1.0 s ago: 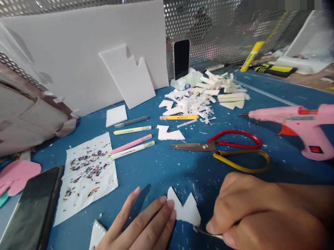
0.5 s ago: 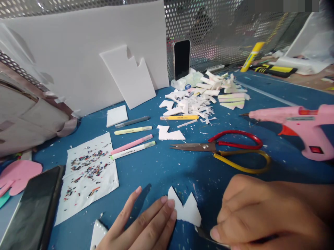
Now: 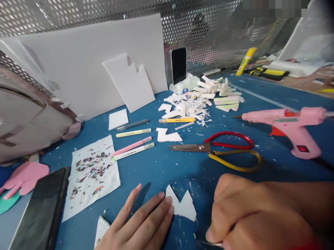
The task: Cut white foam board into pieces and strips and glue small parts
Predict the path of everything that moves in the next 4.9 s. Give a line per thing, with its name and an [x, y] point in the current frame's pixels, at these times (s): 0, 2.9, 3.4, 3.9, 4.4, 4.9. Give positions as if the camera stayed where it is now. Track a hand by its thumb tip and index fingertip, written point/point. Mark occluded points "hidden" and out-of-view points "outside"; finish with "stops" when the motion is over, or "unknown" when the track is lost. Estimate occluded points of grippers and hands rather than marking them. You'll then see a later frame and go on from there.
small notched white foam piece: hidden [187, 240] [174, 244] [172, 240] [170, 235] [171, 236]
red utility knife: [211, 243] [194, 199] hidden hidden hidden hidden
right hand: outside [205, 211]/[203, 216] unknown

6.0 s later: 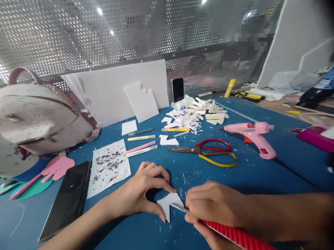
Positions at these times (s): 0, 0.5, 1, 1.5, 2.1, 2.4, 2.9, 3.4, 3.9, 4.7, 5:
small notched white foam piece: [169, 203] [170, 203] [170, 204] [170, 204] [170, 204] [170, 204] [174, 206] [176, 205] [163, 182] [159, 185] [157, 182]
red utility knife: [232, 235] [238, 241] [239, 243] [245, 249] outside [205, 227] [239, 234] [230, 243] [254, 183] [203, 177] [205, 171]
left hand: [170, 226]/[179, 194] [170, 225]/[179, 195] [170, 228]/[178, 196] [171, 228]/[178, 196] [171, 227]/[178, 196] [171, 229]/[178, 196] [185, 235]/[174, 195] [186, 229]/[170, 198] [172, 195]/[157, 174] [166, 193]/[151, 180] [165, 194]/[146, 177]
right hand: [198, 221]/[198, 231] [204, 224]/[212, 237] [206, 229]/[222, 243] [207, 239]/outside [215, 249]/outside [220, 249]/outside [208, 225]/[199, 224] [202, 225]/[201, 233] [201, 165]/[196, 161] [158, 189]/[170, 166] [164, 181]/[171, 162]

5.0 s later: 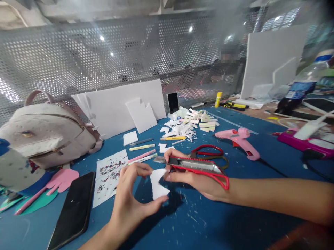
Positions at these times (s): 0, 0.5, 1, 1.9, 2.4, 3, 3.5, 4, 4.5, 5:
small notched white foam piece: [158, 183] [154, 172] [150, 170] [146, 163] [153, 165] [155, 168] [158, 172] stops
red utility knife: [196, 168] [188, 124] [182, 120] [179, 184] [189, 181] stops
pink hot glue gun: [238, 139] [238, 139] [238, 139] [238, 139] [238, 139] [215, 128] [179, 148] stops
left hand: [166, 193]/[149, 179] [157, 178]/[149, 165] [153, 177]/[148, 163] [147, 165]/[146, 165] [153, 169]/[152, 170] [153, 170]/[153, 170] [154, 171]/[154, 171] [155, 172]/[156, 173] stops
right hand: [164, 179]/[169, 164] [172, 123]/[174, 116] [173, 119]/[172, 115] [179, 170]/[167, 165] unknown

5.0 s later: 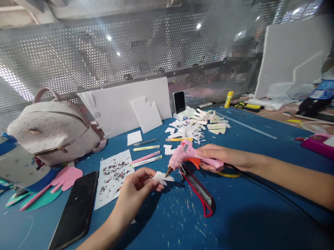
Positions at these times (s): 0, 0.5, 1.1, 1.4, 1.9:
small notched white foam piece: [162, 178] [164, 180] [166, 184] [167, 185] [165, 182]
left hand: [161, 178]/[159, 179] [163, 181]/[160, 181] [163, 182]/[162, 184] [164, 183]/[164, 185] [163, 181]/[161, 182]

